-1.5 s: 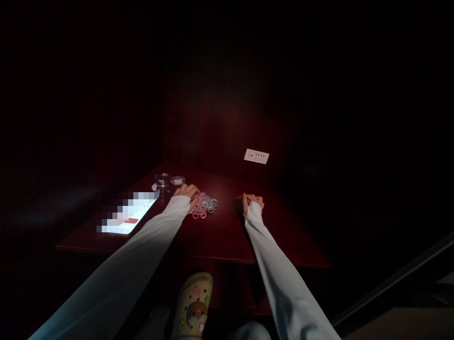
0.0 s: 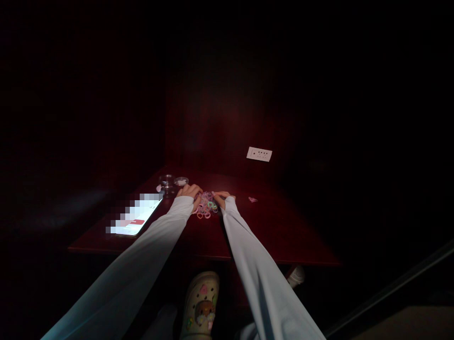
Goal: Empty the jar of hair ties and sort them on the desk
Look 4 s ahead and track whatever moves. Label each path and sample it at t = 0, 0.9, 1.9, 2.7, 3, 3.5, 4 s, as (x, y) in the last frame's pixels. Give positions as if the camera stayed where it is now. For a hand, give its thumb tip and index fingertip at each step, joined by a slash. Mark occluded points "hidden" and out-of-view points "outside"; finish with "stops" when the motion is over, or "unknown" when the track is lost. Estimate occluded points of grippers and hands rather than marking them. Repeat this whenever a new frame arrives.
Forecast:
pink hair tie: hidden hidden (213, 194) (252, 195) (251, 197) (251, 198) hidden
right hand: (212, 192)/(212, 194) (211, 190)/(212, 195) (213, 191)/(213, 194) (253, 193)/(252, 196) (253, 195)/(252, 199) (261, 193)/(255, 193) (235, 191)/(232, 194)

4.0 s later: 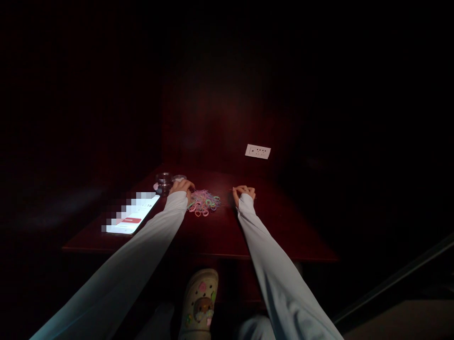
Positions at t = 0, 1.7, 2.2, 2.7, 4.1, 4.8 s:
left hand: (187, 191)/(194, 190) (200, 199)/(205, 190) (196, 197)/(204, 191) (197, 195)/(203, 193) (190, 193)/(197, 192) (190, 192)/(194, 193)
right hand: (233, 188)/(231, 191) (209, 191)/(204, 190) (218, 194)/(213, 191) (208, 194)/(207, 193) (209, 189)/(210, 192) (212, 187)/(212, 192)

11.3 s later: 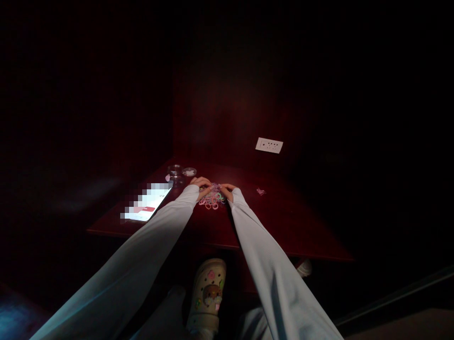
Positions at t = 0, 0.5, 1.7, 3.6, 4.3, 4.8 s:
pink hair tie: hidden (220, 185) (220, 185) hidden (269, 194) hidden
left hand: (211, 187)/(211, 188) (206, 184)/(208, 186) (201, 181)/(206, 185) (206, 186)/(208, 187) stops

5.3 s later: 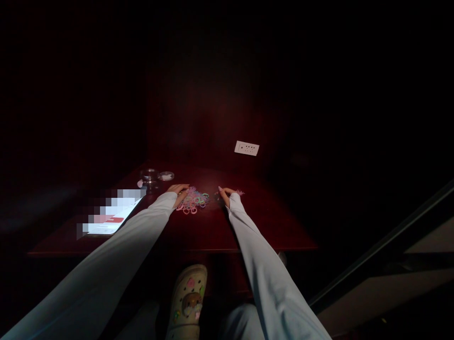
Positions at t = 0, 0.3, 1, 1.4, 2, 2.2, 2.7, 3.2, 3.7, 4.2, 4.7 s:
right hand: (218, 186)/(216, 193) (216, 187)/(216, 193) (212, 188)/(210, 197) (216, 187)/(216, 194) (211, 190)/(212, 196) (208, 192)/(210, 197) (198, 186)/(196, 189) (191, 196)/(191, 193) (194, 189)/(194, 192) (197, 188)/(195, 190) (192, 194)/(193, 193)

